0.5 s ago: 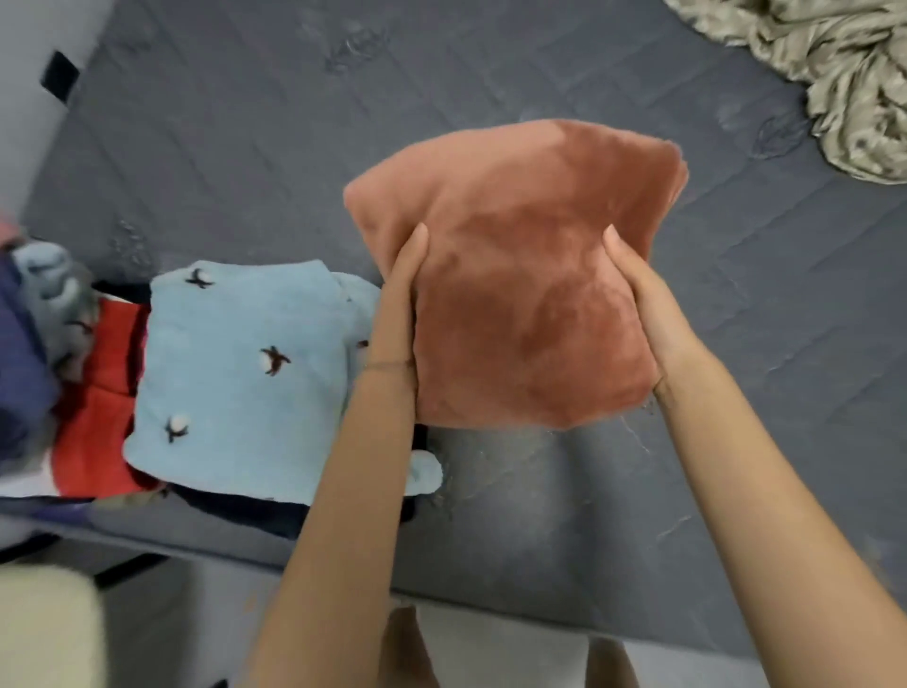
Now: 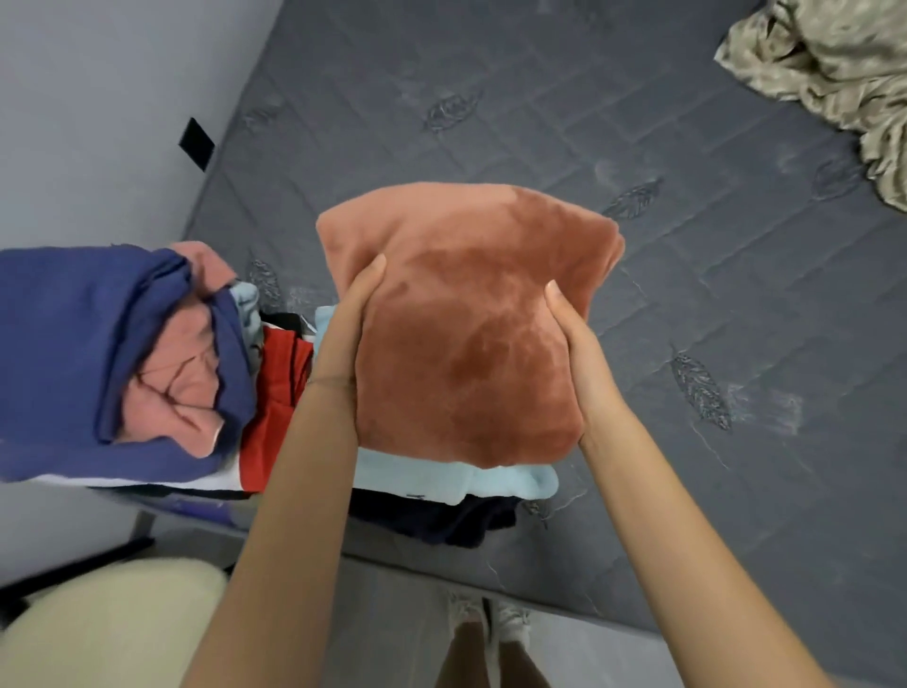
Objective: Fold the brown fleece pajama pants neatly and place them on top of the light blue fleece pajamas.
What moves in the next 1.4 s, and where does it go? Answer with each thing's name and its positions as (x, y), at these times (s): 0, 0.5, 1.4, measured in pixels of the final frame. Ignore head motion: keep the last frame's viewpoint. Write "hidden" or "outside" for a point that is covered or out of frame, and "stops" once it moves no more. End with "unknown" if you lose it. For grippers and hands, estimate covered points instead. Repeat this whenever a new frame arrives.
folded brown fleece pajama pants: (516, 342) (397, 366) (390, 376)

